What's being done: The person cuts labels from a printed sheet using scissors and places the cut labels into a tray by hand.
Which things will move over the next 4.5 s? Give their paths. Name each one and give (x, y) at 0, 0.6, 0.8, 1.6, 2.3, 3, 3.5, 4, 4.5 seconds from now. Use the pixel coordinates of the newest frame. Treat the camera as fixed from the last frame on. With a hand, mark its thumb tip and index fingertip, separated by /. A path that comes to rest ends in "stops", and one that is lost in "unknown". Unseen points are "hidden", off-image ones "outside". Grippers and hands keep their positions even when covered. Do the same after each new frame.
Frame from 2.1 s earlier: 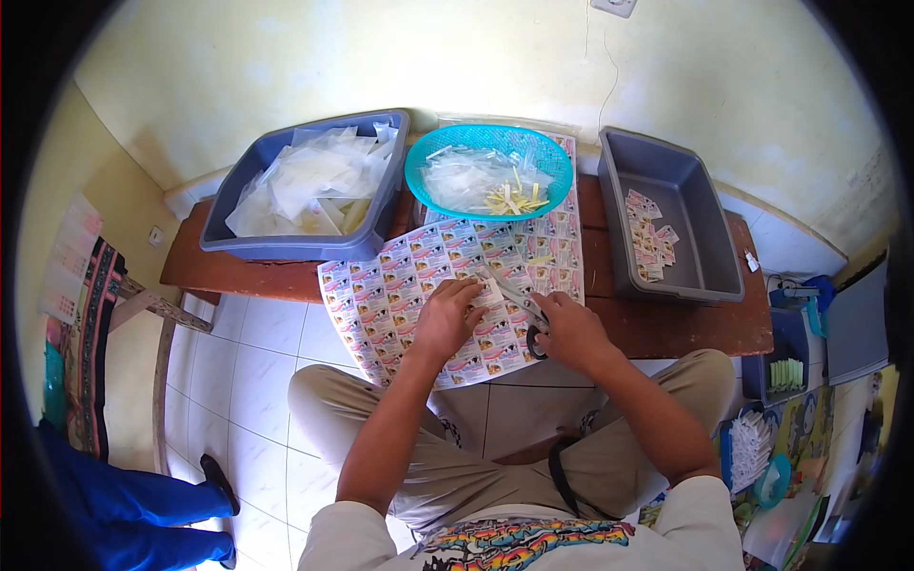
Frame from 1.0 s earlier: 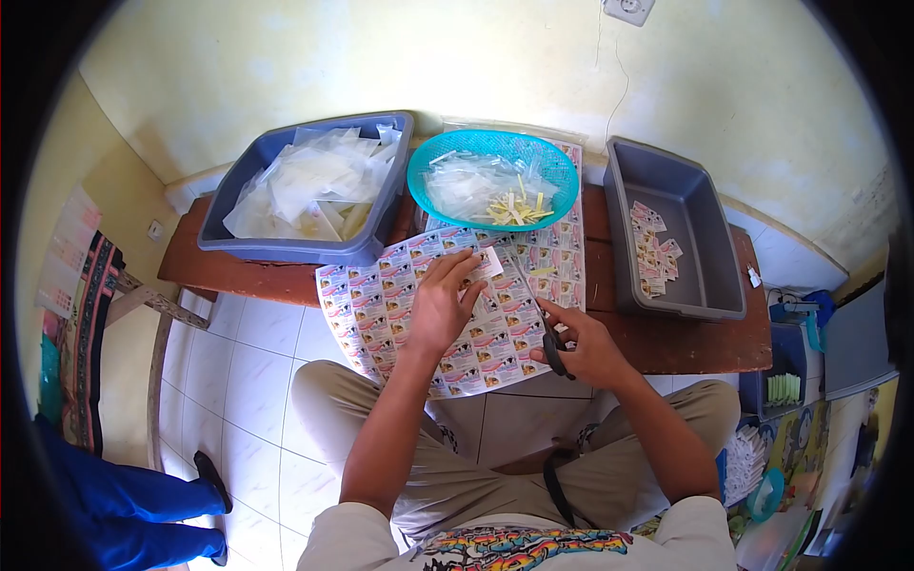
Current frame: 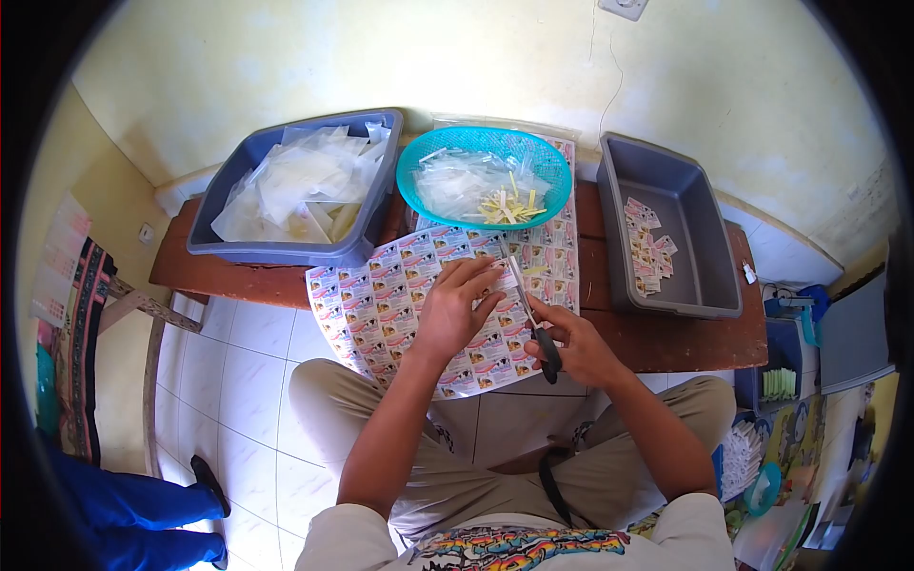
black-handled scissors: (533, 320) (533, 321) (533, 322) (534, 321) (534, 321) (533, 319) (534, 317) (545, 299) (540, 303)
right hand: (523, 348)/(524, 298) (522, 347)/(525, 299) (523, 348)/(525, 300) (522, 348)/(525, 299) (521, 350)/(525, 298) (519, 352)/(524, 297) (520, 347)/(526, 293) (551, 341)/(545, 296) (546, 329)/(542, 288)

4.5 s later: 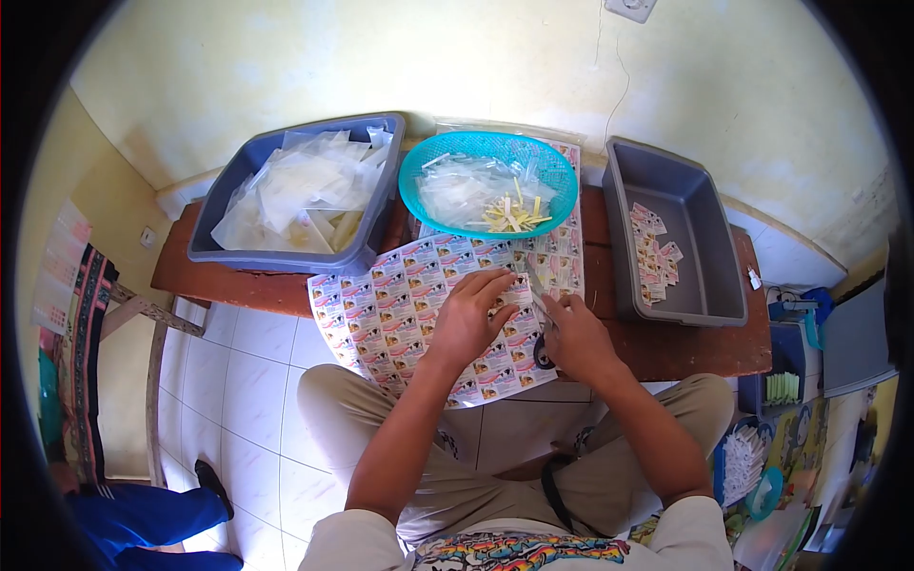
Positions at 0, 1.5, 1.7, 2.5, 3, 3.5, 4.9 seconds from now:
black-handled scissors: (544, 311) (543, 337) stops
small stack of pink labels: (517, 291) (656, 235) (669, 235) (677, 248) (671, 252) (672, 251) hidden
left hand: (513, 308)/(514, 275) (641, 249)/(648, 213) (657, 246)/(661, 212) (669, 255)/(672, 231) (662, 262)/(667, 234) (667, 251)/(669, 231) (476, 313)/(469, 279)
right hand: (551, 339)/(547, 298) (666, 241)/(664, 221) (677, 238)/(676, 219) (685, 251)/(686, 234) (679, 256)/(681, 241) (683, 251)/(685, 238) (501, 303)/(496, 280)

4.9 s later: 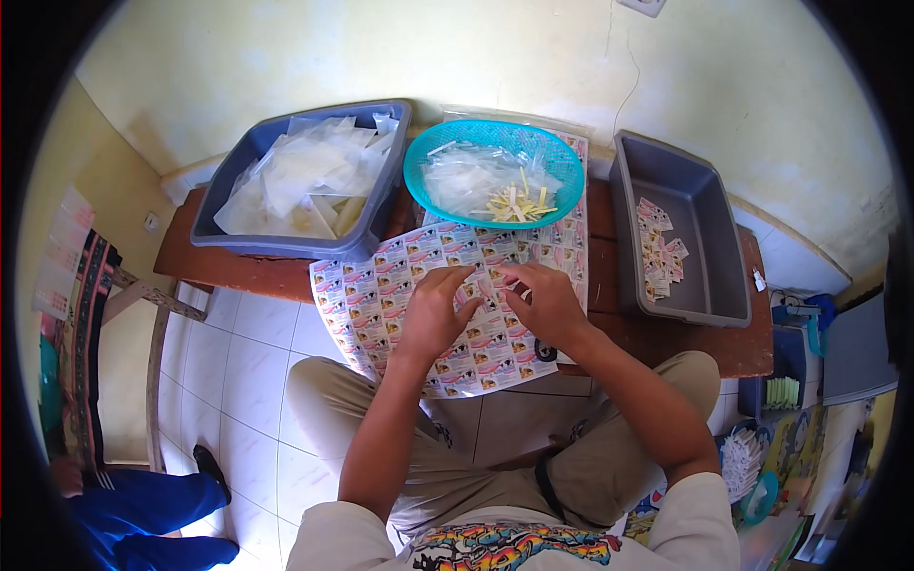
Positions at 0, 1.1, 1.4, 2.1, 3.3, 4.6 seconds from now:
black-handled scissors: (540, 340) (540, 340) (540, 340) (540, 340) (540, 340) (561, 303)
strip of pink printed labels: (487, 290) (484, 303) (488, 299) (544, 243) (524, 268) (515, 259)
left hand: (477, 303)/(471, 268) (469, 331)/(473, 290) (478, 329)/(480, 285) (526, 277)/(534, 236) (508, 295)/(511, 239) (503, 288)/(498, 237)
right hand: (503, 293)/(499, 270) (496, 305)/(493, 279) (504, 292)/(499, 267) (561, 249)/(566, 212) (553, 284)/(561, 248) (564, 345)/(571, 296)

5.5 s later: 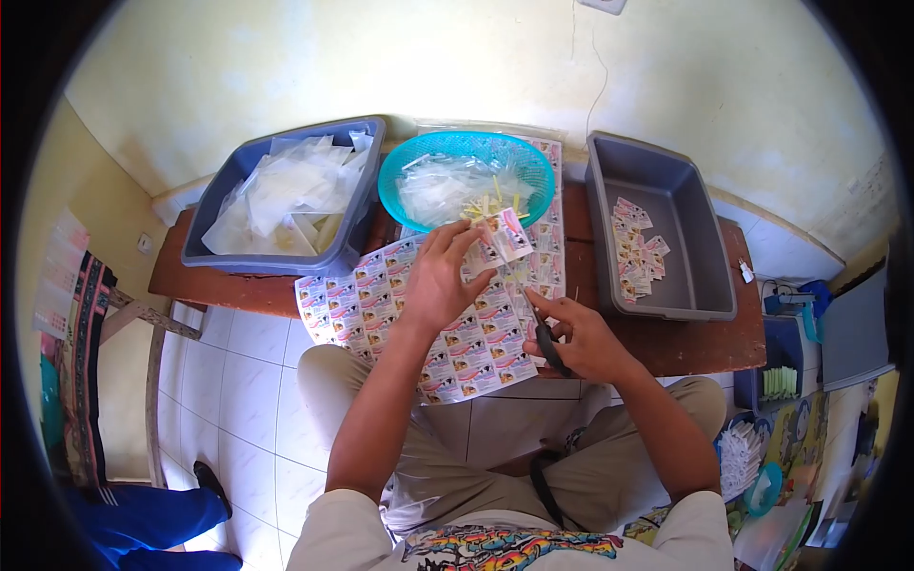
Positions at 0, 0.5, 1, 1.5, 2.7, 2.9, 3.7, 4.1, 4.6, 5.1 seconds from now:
black-handled scissors: (536, 317) (524, 303) (527, 306) (527, 305) (526, 310) (525, 308) (528, 310) (524, 308) stops
left hand: (486, 272)/(478, 227) (488, 272)/(478, 219) (491, 276)/(476, 218) (491, 276)/(476, 216) (493, 275)/(479, 218) (492, 275)/(482, 229) (491, 276)/(487, 261) (490, 277)/(489, 265) (495, 282)/(496, 271) (497, 286)/(499, 274)
right hand: (522, 353)/(527, 292) (517, 337)/(516, 280) (520, 338)/(518, 281) (519, 338)/(519, 282) (517, 340)/(521, 283) (513, 341)/(520, 283) (515, 346)/(519, 287) (514, 341)/(520, 284) (514, 332)/(521, 277) (515, 330)/(521, 277)

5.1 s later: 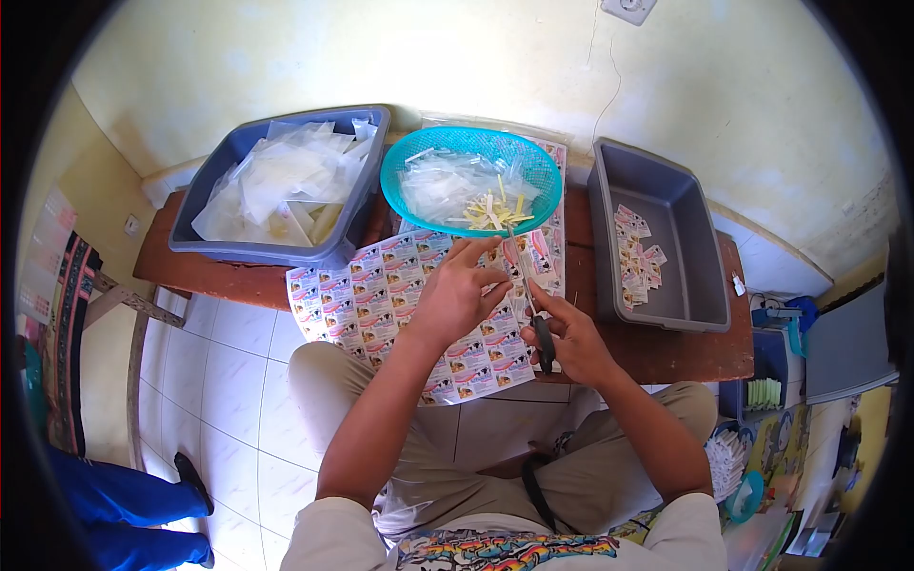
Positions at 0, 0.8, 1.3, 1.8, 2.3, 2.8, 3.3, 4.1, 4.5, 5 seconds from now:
black-handled scissors: (534, 308) (532, 309) (523, 317) (514, 318) (512, 316) (505, 315) (509, 328) (516, 334) stops
strip of pink printed labels: (504, 258) (501, 264) (485, 271) (472, 278) (460, 290) (461, 295) (481, 286) (523, 293) (523, 288) (513, 298)
left hand: (502, 288)/(505, 276) (502, 291)/(500, 281) (489, 298)/(488, 288) (473, 304)/(470, 293) (465, 317)/(461, 303) (465, 325)/(462, 307) (484, 308)/(484, 291) (502, 307)/(517, 286) (508, 310)/(518, 273) (499, 320)/(509, 287)
right hand: (520, 334)/(526, 280) (519, 339)/(525, 285) (510, 349)/(515, 293) (507, 358)/(511, 303) (519, 354)/(510, 308) (514, 350)/(504, 308) (518, 338)/(521, 307) (527, 299)/(542, 282) (537, 281)/(531, 270) (525, 296)/(525, 272)

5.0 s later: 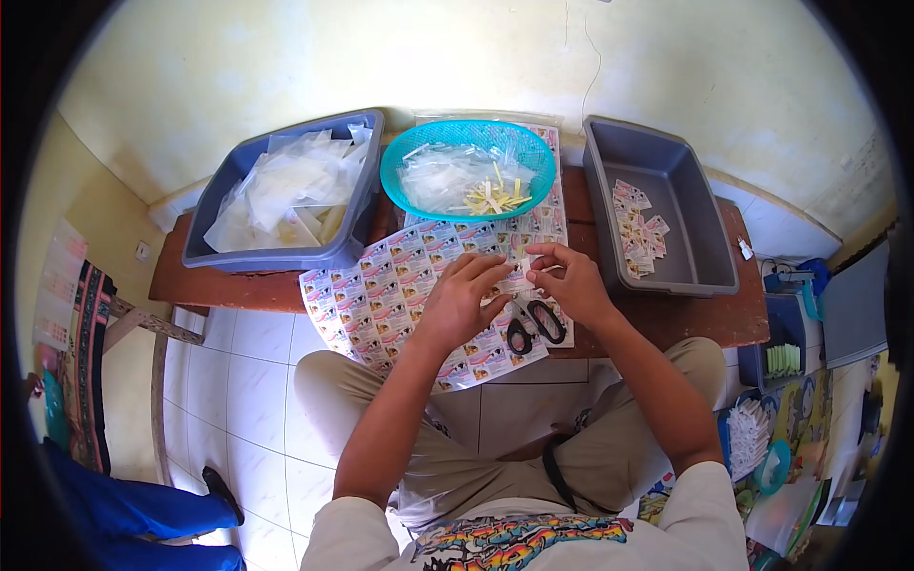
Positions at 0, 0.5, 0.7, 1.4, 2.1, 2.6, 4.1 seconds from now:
black-handled scissors: (526, 311) (526, 311) (526, 311) (516, 300) (541, 300) stops
strip of pink printed labels: (517, 276) (512, 282) (503, 284) (479, 289) (486, 249) (507, 249) hidden
left hand: (506, 298)/(512, 265) (501, 304)/(506, 276) (493, 307)/(495, 280) (478, 305)/(474, 281) (482, 271)/(476, 248) (499, 271)/(495, 246) unknown
right hand: (529, 273)/(527, 250) (527, 285)/(527, 261) (524, 298)/(525, 274) (522, 334)/(522, 289) (544, 341)/(545, 289) (538, 338)/(538, 282) (533, 333)/(534, 283)

